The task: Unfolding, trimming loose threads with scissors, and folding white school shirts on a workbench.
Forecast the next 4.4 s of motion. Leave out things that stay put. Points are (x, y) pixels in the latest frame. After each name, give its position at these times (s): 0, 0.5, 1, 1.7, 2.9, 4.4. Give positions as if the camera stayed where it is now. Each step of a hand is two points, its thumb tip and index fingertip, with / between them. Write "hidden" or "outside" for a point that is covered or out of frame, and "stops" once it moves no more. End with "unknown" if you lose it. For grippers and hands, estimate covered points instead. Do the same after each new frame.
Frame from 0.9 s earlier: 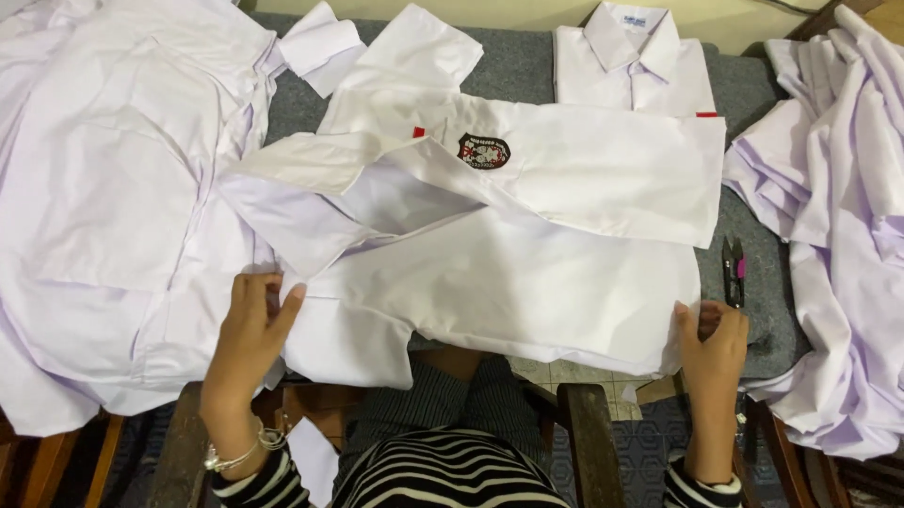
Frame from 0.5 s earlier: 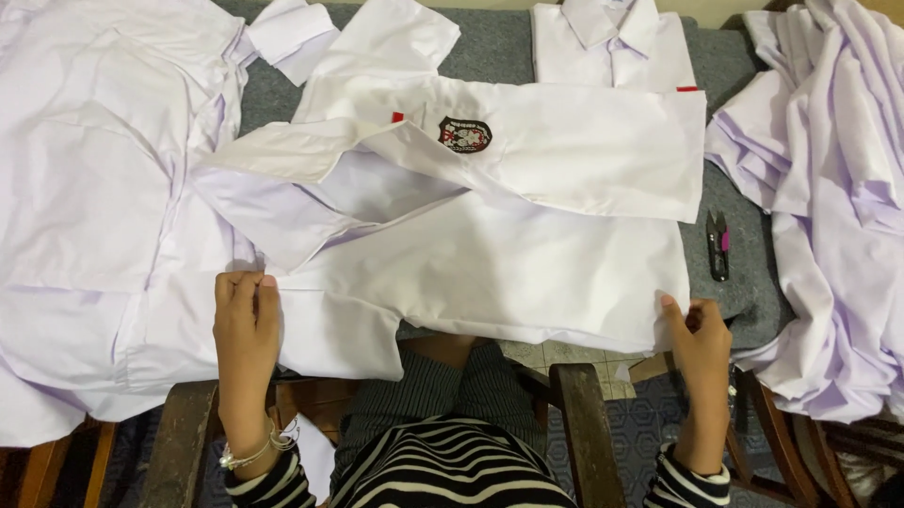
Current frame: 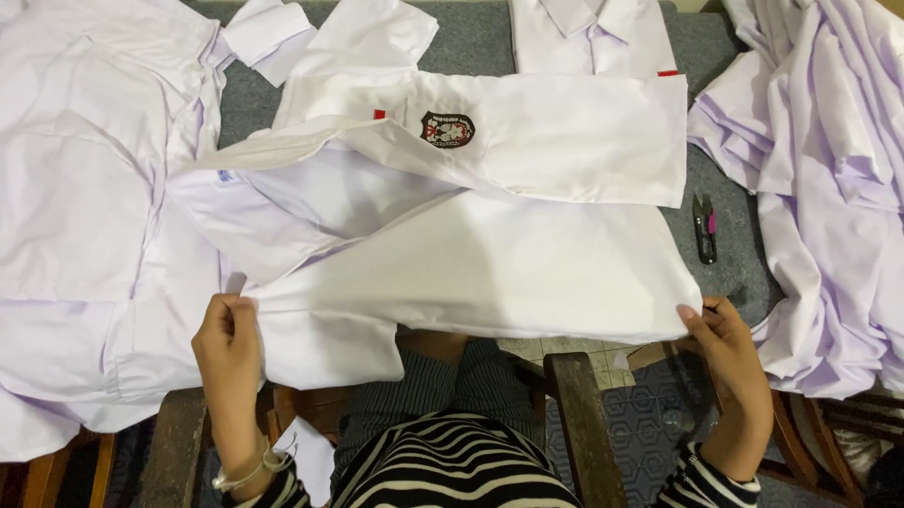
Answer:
left hand: (247, 307)/(259, 321) (283, 308)/(258, 258) (192, 153)/(198, 138) (331, 192)/(341, 179) (659, 94)/(640, 77) (599, 251)/(605, 205)
right hand: (685, 311)/(685, 309) (661, 311)/(646, 332) (683, 312)/(674, 310) (649, 237)/(659, 231) (679, 255)/(695, 237) (637, 188)/(647, 167)

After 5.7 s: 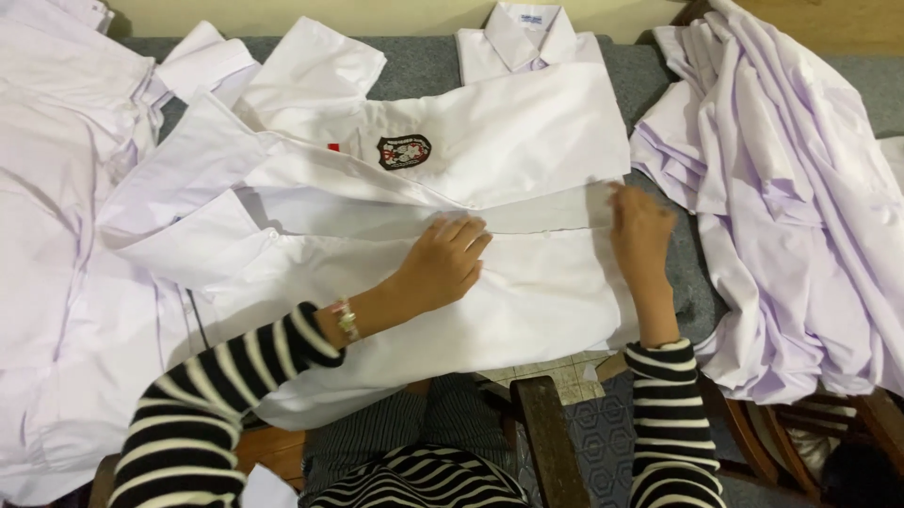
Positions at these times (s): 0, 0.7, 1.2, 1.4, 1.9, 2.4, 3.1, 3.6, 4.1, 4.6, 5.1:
black and pink thread snips: (654, 246) (654, 246) (654, 246) (654, 246) (654, 246) (659, 249) (670, 219) (454, 233) (446, 233) (437, 230) (428, 235)
left hand: (480, 261)/(489, 237) (312, 241)/(297, 238) (380, 261)/(390, 233) (395, 272)/(402, 233) (410, 280)/(412, 235) (570, 360)/(609, 310) (596, 359)/(603, 320) (402, 237)/(409, 231) (413, 233)/(405, 226) (410, 222)/(403, 222) (409, 219)/(406, 220)
right hand: (616, 202)/(612, 193) (557, 218)/(575, 214) (471, 244)/(460, 235) (416, 266)/(407, 235) (465, 282)/(453, 253) (653, 263)/(660, 248) (666, 227)/(665, 224) (447, 242)/(453, 221) (439, 242)/(448, 224) (430, 238)/(440, 221) (426, 244)/(432, 227)

